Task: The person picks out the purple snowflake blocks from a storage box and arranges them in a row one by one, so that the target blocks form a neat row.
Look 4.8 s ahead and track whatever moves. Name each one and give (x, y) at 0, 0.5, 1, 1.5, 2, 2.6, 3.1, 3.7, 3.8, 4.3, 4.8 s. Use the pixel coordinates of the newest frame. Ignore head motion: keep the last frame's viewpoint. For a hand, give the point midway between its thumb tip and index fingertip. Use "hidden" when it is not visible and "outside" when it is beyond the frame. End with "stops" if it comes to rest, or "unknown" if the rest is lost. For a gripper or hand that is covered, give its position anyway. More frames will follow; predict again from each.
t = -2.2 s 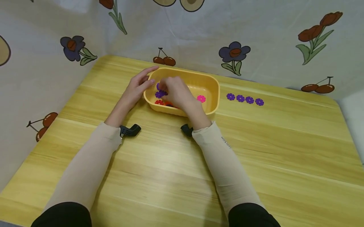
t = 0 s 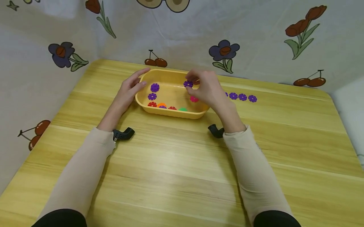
purple snowflake block: (188, 84) (203, 81) (223, 79) (245, 84) (259, 93) (263, 98) stops
right hand: (188, 84) (203, 79) (224, 78) (246, 83) (261, 90) (265, 96) (266, 94) (248, 83) (245, 83) (224, 74) (200, 71)

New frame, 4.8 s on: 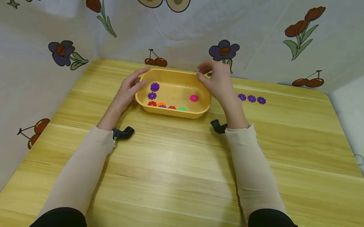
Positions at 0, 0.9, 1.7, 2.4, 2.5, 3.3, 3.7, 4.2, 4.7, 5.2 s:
purple snowflake block: (155, 86) (155, 86) (157, 90) (154, 92) (155, 92) (164, 87) (179, 82) (196, 79) (216, 79) (225, 80)
right hand: (200, 71) (160, 80) (158, 91) (155, 92) (156, 93) (164, 88) (179, 83) (198, 80) (218, 79) (227, 79)

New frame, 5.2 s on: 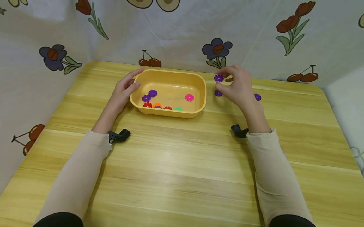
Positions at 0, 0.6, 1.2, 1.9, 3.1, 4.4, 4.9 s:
purple snowflake block: (218, 78) (232, 80) (255, 85) (269, 94) hidden (266, 98) (266, 98)
right hand: (220, 78) (233, 80) (256, 84) (270, 95) (258, 84) (214, 75) (188, 72)

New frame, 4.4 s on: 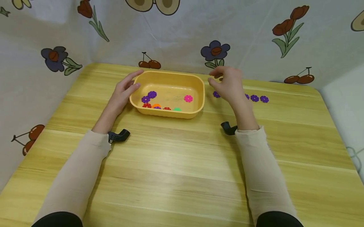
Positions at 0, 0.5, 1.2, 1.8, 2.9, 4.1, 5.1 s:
purple snowflake block: (152, 95) (152, 95) (152, 95) (151, 95) (155, 93) (176, 84) (210, 81)
right hand: (212, 76) (187, 73) (161, 85) (151, 96) (154, 94) (176, 85) (211, 82)

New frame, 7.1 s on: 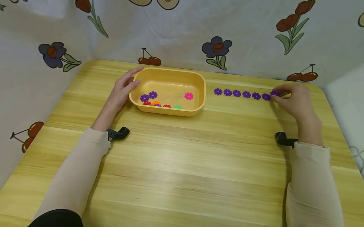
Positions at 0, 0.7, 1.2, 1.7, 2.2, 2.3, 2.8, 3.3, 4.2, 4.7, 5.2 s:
purple snowflake block: (153, 95) (153, 95) (153, 95) (153, 95) (153, 95) (153, 95) (153, 95) (153, 95) (153, 95) (153, 95) (159, 91)
right hand: (275, 94) (278, 92) (264, 83) (239, 77) (220, 74) (216, 73) (192, 73) (176, 77) (153, 92) (151, 96) (157, 89)

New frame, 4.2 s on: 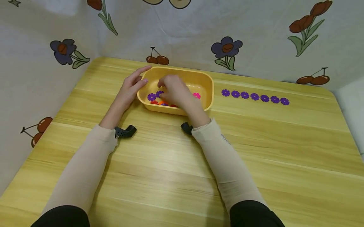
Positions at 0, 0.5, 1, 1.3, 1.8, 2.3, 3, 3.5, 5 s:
purple snowflake block: (160, 94) (160, 94) (167, 90) (174, 87) (187, 82) (202, 82) (228, 79) (236, 80) (296, 98)
right hand: (161, 92) (159, 95) (166, 89) (173, 84) (187, 80) (203, 80) (230, 77) (238, 78) (298, 95)

